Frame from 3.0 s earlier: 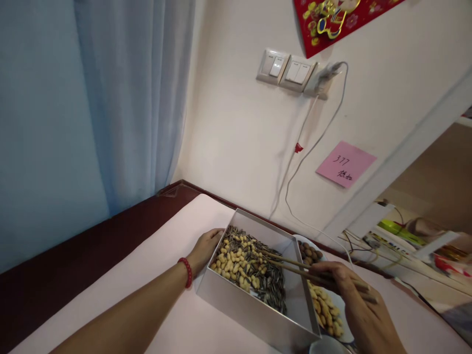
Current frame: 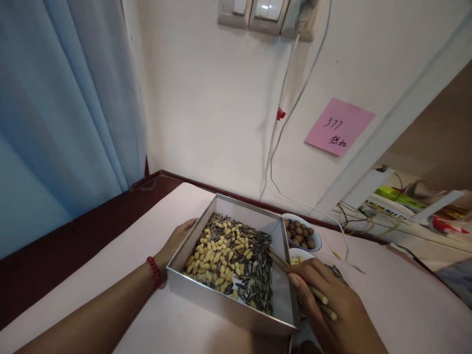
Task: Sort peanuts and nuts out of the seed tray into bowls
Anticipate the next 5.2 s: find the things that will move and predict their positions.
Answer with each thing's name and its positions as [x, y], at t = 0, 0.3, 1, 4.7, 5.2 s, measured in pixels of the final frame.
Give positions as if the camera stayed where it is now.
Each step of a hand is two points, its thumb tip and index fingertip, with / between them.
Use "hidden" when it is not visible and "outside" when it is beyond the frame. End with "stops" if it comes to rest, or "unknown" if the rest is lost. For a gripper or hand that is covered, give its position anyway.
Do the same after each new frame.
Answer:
pair of wooden chopsticks: [301, 282] [305, 283] [293, 250] hidden outside
right hand: [293, 280]/[282, 276] [306, 283]/[293, 285] [289, 246]/[287, 254] unknown

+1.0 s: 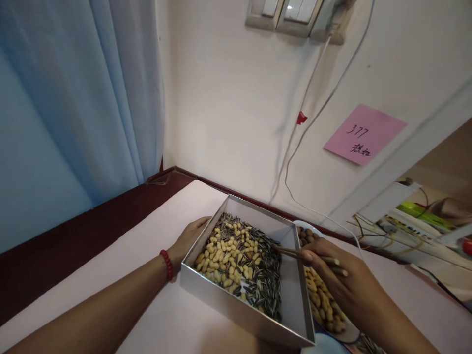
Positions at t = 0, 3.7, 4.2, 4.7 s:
pair of wooden chopsticks: [310, 259] hidden outside [359, 304]

